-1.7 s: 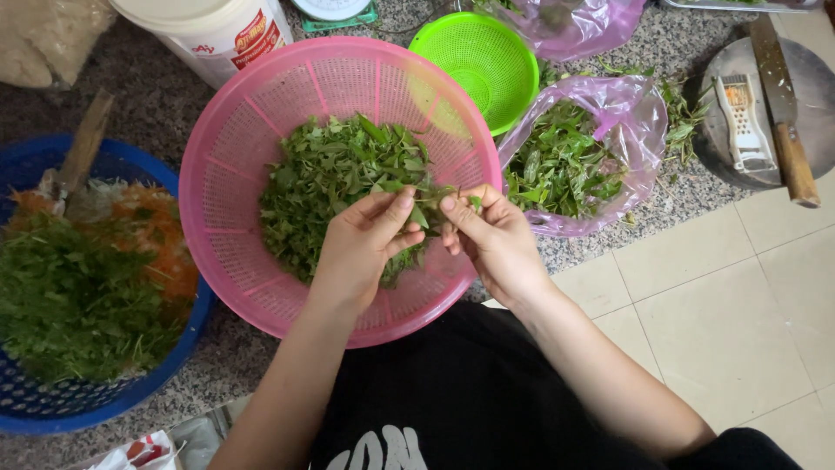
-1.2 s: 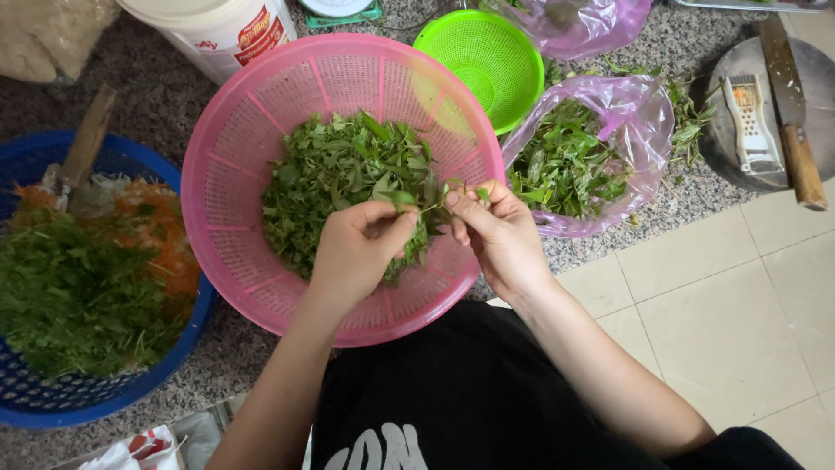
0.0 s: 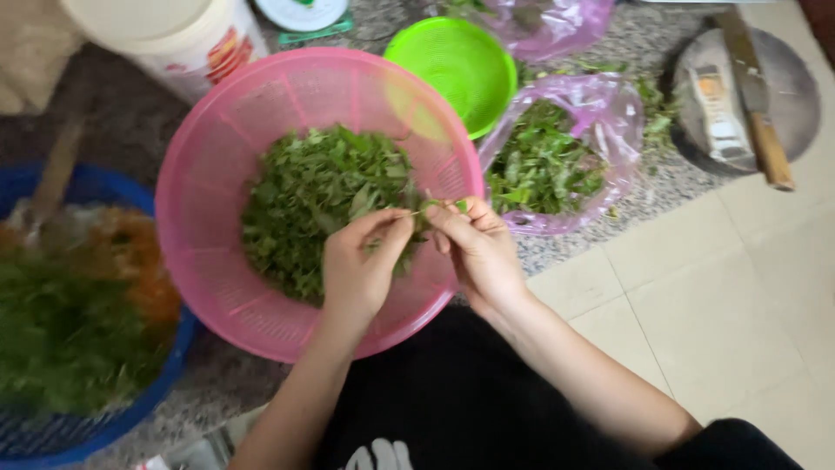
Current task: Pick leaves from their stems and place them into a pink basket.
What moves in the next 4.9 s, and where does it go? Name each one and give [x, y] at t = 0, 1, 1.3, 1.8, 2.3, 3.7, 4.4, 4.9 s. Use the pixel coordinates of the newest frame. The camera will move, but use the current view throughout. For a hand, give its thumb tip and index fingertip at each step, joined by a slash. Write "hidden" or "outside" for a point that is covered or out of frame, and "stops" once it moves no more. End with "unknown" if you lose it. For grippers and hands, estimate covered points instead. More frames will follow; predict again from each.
leafy herb sprig: hidden [542, 167] [553, 163] [462, 208] [421, 222] hidden hidden hidden
leafy herb sprig: hidden hidden hidden hidden hidden [517, 203] [562, 176] [544, 182]
left hand: [405, 225]/[405, 215] [404, 223]/[396, 195] [413, 227]/[409, 209] [459, 223]/[455, 211] [408, 221]/[412, 203] [405, 226]/[402, 207] [511, 200]/[510, 192] [524, 195]/[519, 185]
right hand: [436, 210]/[447, 217] [542, 168]/[556, 163] [562, 165]/[567, 164] [471, 228]/[476, 216] [437, 240]/[426, 234] [529, 202]/[532, 200] [603, 158]/[595, 155] [583, 168]/[583, 153]

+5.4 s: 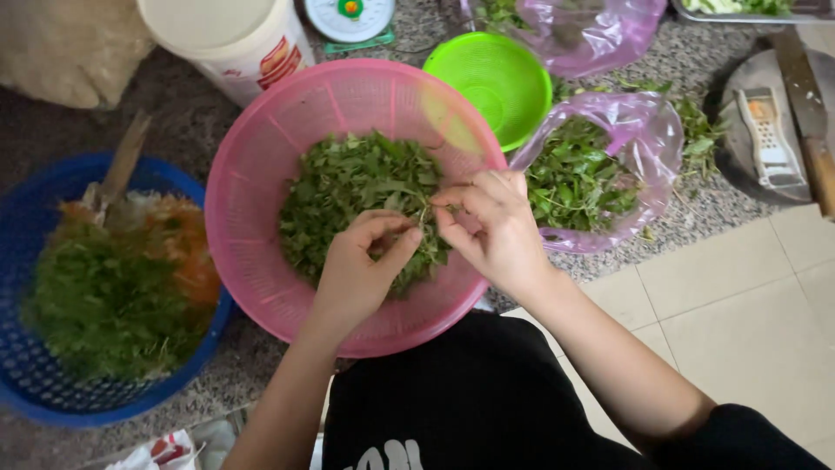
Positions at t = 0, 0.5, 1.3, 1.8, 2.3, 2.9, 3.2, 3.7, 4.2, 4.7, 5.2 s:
leafy herb sprig: [425, 211] [417, 214] [399, 211] [390, 225] [383, 226] [412, 226] [404, 218] [737, 128] hidden hidden hidden
leafy herb sprig: hidden hidden hidden hidden hidden hidden hidden hidden [546, 205] [611, 177] [466, 203]
left hand: [415, 236]/[413, 230] [402, 240]/[411, 235] [376, 225]/[391, 216] [386, 234]/[394, 231] [378, 238]/[365, 230] [403, 248]/[394, 236] [394, 233]/[383, 226] [470, 242]/[468, 214] [474, 261]/[477, 237] [489, 242]/[492, 231] [462, 205]/[460, 196]
right hand: [442, 215]/[443, 202] [438, 199]/[430, 196] [409, 246]/[409, 238] [400, 234]/[397, 213] [416, 219]/[413, 197] [427, 211]/[423, 210] [419, 245]/[433, 209] [728, 134]/[722, 131] [555, 208]/[561, 207] [634, 173]/[618, 169] [480, 211]/[478, 205]

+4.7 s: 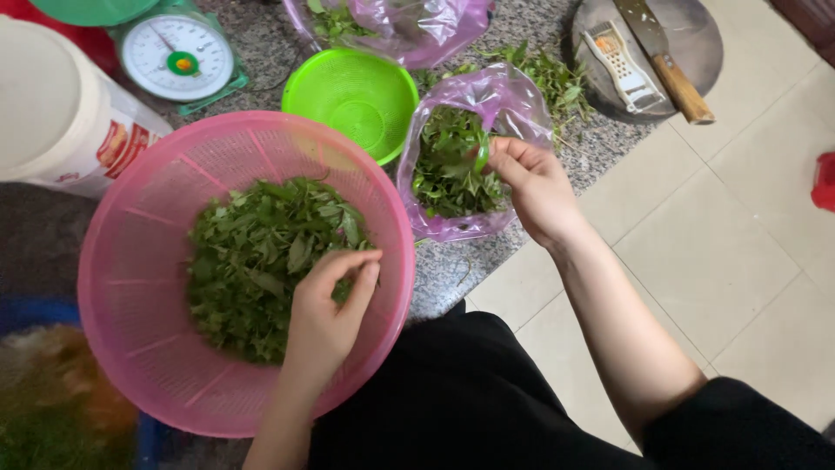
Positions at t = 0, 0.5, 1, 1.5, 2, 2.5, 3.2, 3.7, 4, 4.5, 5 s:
leafy herb sprig: [472, 159] [333, 244] [288, 282] [294, 280] [303, 301] [297, 285] [303, 287] [297, 295] [296, 289] [276, 274] [290, 270]
left hand: [374, 270]/[376, 257] [326, 249]/[325, 239] [268, 275]/[268, 270] [279, 288]/[273, 271] [277, 302]/[277, 290] [279, 287]/[283, 274] [262, 278]/[267, 270] [268, 277]/[271, 269] [258, 279]/[256, 270] [243, 281]/[240, 275] [252, 292]/[246, 285]
right hand: [490, 149]/[475, 150] [351, 245]/[349, 239] [368, 179]/[365, 178] [311, 274]/[300, 264] [319, 251]/[313, 248] [306, 274]/[299, 273] [302, 273]/[278, 293] [301, 277]/[294, 288] [312, 261]/[296, 267] [309, 279]/[301, 277] [322, 243]/[315, 250]

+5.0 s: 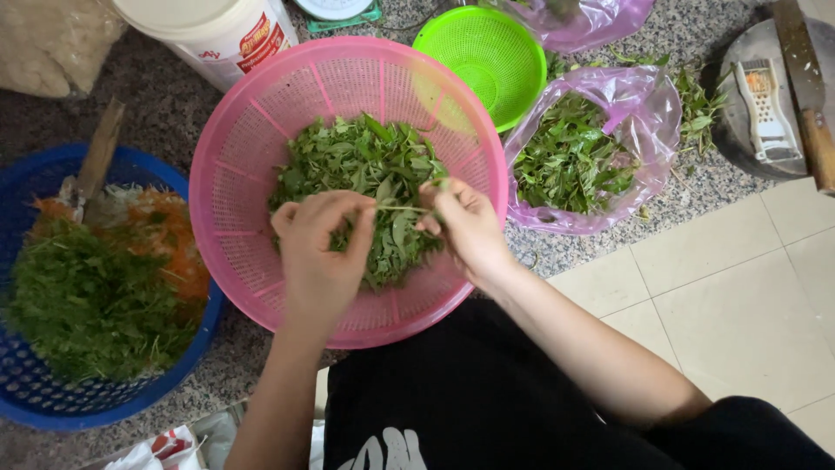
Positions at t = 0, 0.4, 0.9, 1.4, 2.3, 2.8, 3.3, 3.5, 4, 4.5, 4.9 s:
leafy herb sprig: [402, 209] [392, 209] [374, 202] [367, 200] [496, 178] hidden hidden hidden hidden hidden hidden
leafy herb sprig: hidden hidden hidden hidden hidden hidden [568, 126] [588, 141] [575, 162] [569, 150] [571, 151]
left hand: [371, 216]/[369, 208] [368, 205]/[364, 195] [356, 212]/[350, 204] [338, 192]/[333, 188] [457, 223]/[453, 198] [443, 237]/[443, 211] [455, 245]/[459, 221] [461, 247]/[464, 223] [477, 253]/[483, 236] [498, 234]/[499, 224] [561, 149]/[563, 137]
right hand: [431, 195]/[422, 200] [414, 226]/[411, 227] [394, 217]/[394, 206] [393, 216]/[393, 213] [504, 171]/[494, 172] [688, 108]/[677, 104] [565, 121]/[569, 115] [631, 125]/[631, 121] [611, 157]/[612, 149] [618, 140]/[613, 140] [597, 142]/[592, 144]

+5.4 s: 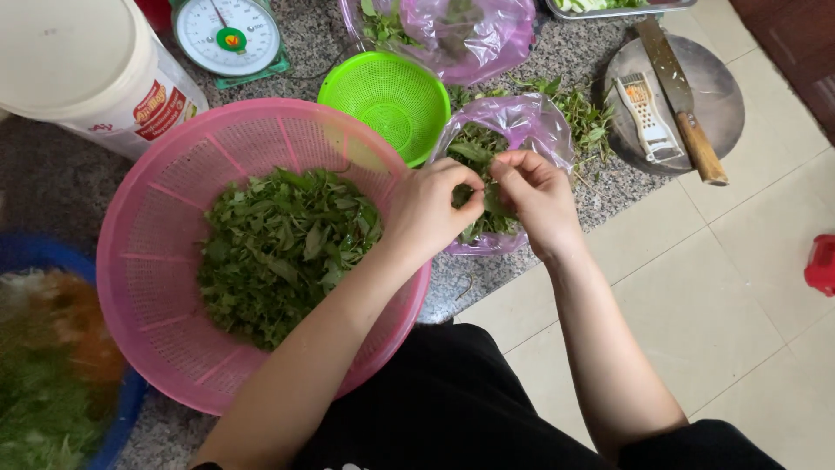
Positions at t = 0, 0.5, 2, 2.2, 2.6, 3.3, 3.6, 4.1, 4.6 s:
leafy herb sprig: [485, 183] [429, 177] [318, 253] [318, 253] [302, 253] [289, 236] [265, 242] [326, 228] hidden
left hand: [482, 196]/[477, 186] [386, 169]/[390, 162] [297, 236]/[305, 223] [300, 238]/[304, 227] [263, 229]/[263, 219] [251, 228]/[253, 217] [231, 242]/[237, 233] [310, 228]/[313, 216] [366, 241]/[366, 217]
right hand: [500, 165]/[496, 165] [513, 161]/[513, 158] [328, 252]/[318, 247] [330, 237]/[319, 236] [335, 250]/[314, 229] [319, 243]/[312, 238] [335, 232]/[331, 235] [344, 238]/[341, 220] [605, 131]/[619, 105]

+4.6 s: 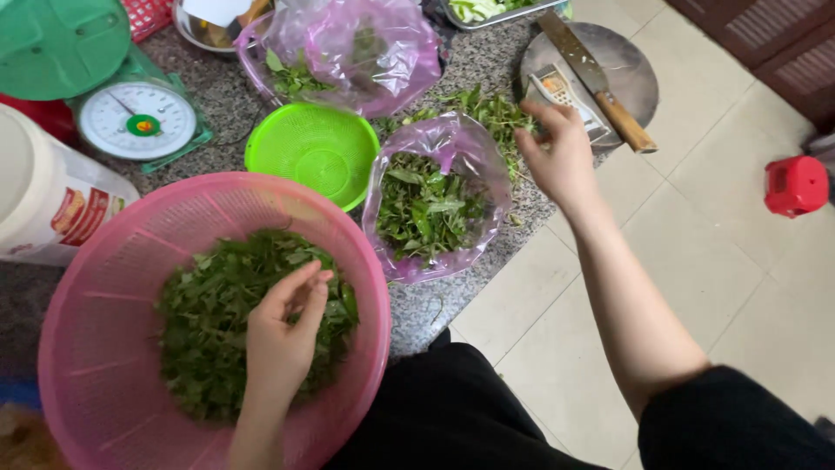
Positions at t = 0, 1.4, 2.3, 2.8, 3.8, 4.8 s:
leafy herb sprig: hidden [326, 286] [293, 328] [272, 329] [257, 334] [249, 335]
left hand: [320, 289]/[316, 265] [310, 307]/[305, 296] [278, 341]/[295, 335] [243, 344]/[252, 331] [233, 342]/[231, 335] [230, 343]/[219, 336]
right hand: [520, 129]/[526, 103] [333, 275]/[319, 260] [299, 327]/[297, 330] [279, 306]/[265, 270] [272, 314]/[266, 316] [267, 339]/[265, 339]

